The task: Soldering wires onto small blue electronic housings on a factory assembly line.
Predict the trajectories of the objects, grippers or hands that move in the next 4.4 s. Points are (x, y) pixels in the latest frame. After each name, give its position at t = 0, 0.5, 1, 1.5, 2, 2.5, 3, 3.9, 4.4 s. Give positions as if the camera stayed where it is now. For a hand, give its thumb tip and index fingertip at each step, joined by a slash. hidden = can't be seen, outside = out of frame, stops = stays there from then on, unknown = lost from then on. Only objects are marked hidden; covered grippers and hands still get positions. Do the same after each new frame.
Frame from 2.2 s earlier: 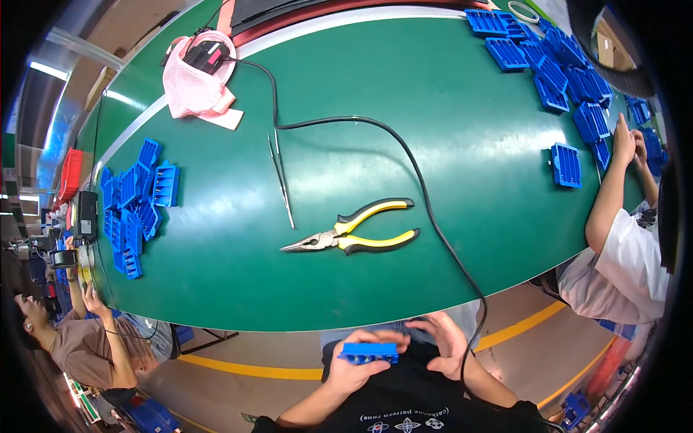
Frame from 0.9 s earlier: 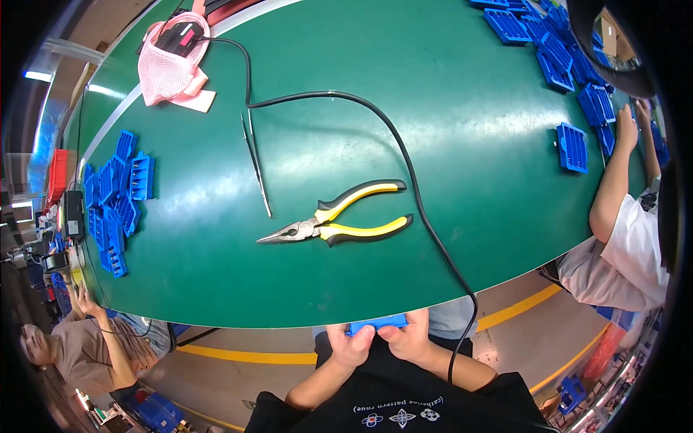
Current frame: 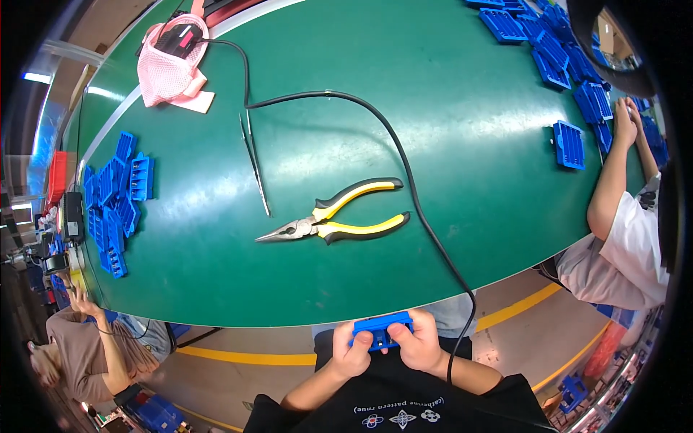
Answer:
blue plastic housing: (382, 329) (383, 330) (382, 332) (401, 332) (179, 305) (97, 216) hidden hidden hidden
blue plastic housing: (568, 145) (568, 145) (568, 145) (568, 145) (568, 145) (568, 145) (568, 145) (551, 146) (523, 260)
left hand: (360, 336)/(383, 316) (365, 336)/(382, 315) (362, 333)/(382, 319) (382, 318)/(400, 329) (173, 306)/(168, 295) (100, 212)/(85, 211) (367, 194)/(391, 143) (533, 159)/(548, 139) (498, 255)/(530, 225)
right hand: (385, 328)/(374, 320) (387, 327)/(377, 323) (383, 327)/(374, 324) (400, 321)/(394, 319) (490, 274)/(486, 274) (401, 279)/(401, 258) (296, 219)/(286, 178) (272, 198)/(269, 179) (284, 188)/(277, 167)

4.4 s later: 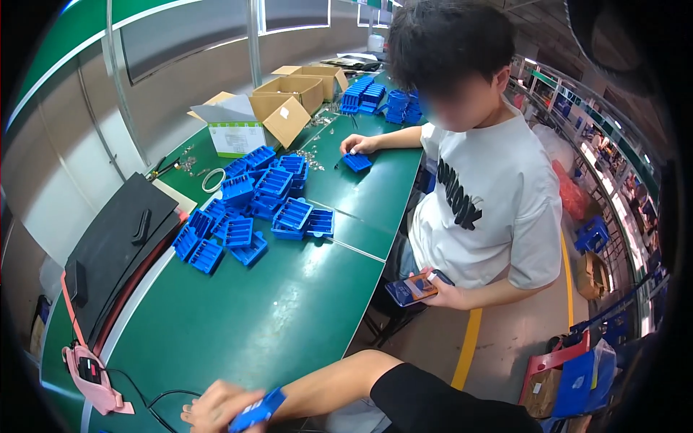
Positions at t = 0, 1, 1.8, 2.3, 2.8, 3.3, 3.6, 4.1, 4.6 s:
blue plastic housing: (258, 411) hidden hidden outside outside outside stops
left hand: (256, 414)/(252, 393) outside/(115, 429) outside/(118, 425) outside/(129, 427) (155, 429)/(140, 423) (161, 427)/(145, 420) (161, 426)/(144, 418) stops
right hand: (199, 432)/(187, 424) outside/(187, 424) outside/(190, 426) outside/(193, 429) outside outside/(211, 432) (209, 432)/(215, 432) stops

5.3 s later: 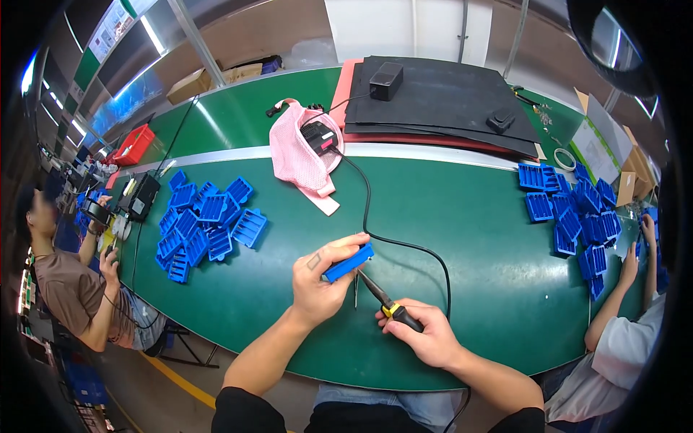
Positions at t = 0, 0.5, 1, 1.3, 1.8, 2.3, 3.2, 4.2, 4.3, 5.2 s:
left hand: (363, 263)/(354, 253) (365, 262)/(354, 255) (363, 260)/(352, 254) (362, 262)/(354, 252) (360, 258)/(356, 237) (367, 262)/(367, 237) (364, 260)/(365, 238) stops

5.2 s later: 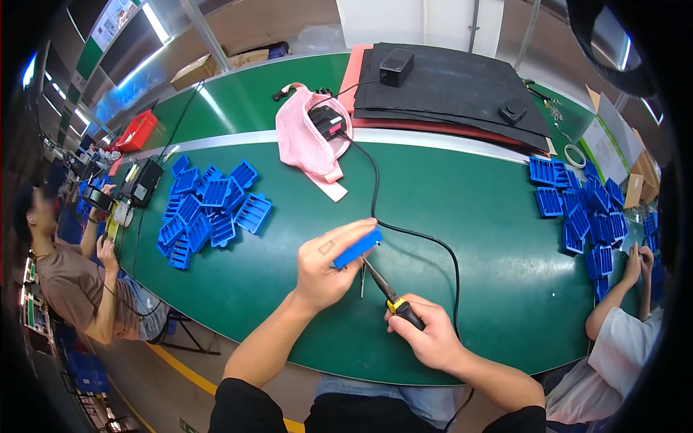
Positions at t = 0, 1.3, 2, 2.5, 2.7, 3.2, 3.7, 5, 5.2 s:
blue plastic housing: (357, 248) (371, 265) (357, 254) (357, 253) (361, 255) (351, 250) (356, 253) (356, 259) (358, 259)
yellow and black needle-nose pliers: (395, 302) (444, 263) (426, 271) (396, 304) (394, 305) (400, 300) (403, 297) (391, 311) (391, 311)
left hand: (368, 246)/(370, 225) (375, 275)/(386, 239) (371, 258)/(375, 234) (370, 250)/(378, 226) (373, 252)/(382, 229) (365, 246)/(370, 223) (365, 253)/(378, 227) (366, 256)/(367, 235) (368, 255)/(370, 235)
right hand: (391, 320)/(391, 324) (438, 283)/(422, 284) (418, 292)/(424, 288) (392, 323)/(388, 316) (389, 326)/(387, 317) (393, 319)/(388, 313) (396, 313)/(391, 313) (390, 329)/(384, 325) (387, 331)/(387, 327)

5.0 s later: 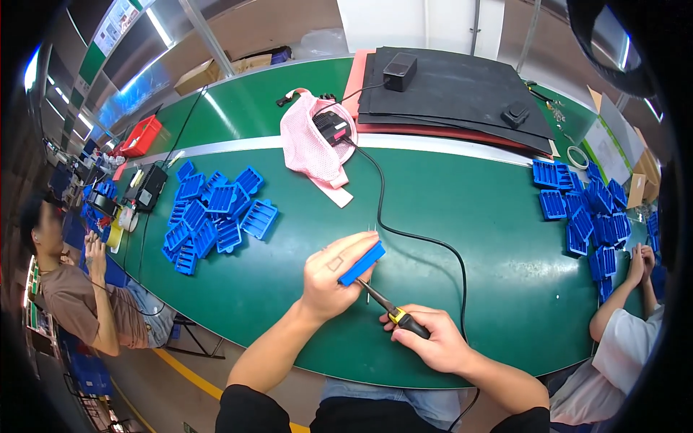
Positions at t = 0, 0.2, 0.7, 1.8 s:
blue plastic housing: (362, 264) (364, 264) (343, 246) (392, 414)
yellow and black needle-nose pliers: (396, 315) (397, 315) (429, 285) (427, 268)
left hand: (372, 261)/(373, 241) (374, 260)/(376, 241) (356, 249)/(353, 231) (373, 429)/(379, 401)
right hand: (396, 333)/(390, 329) (393, 335)/(393, 332) (423, 307)/(434, 296) (392, 420)/(389, 405)

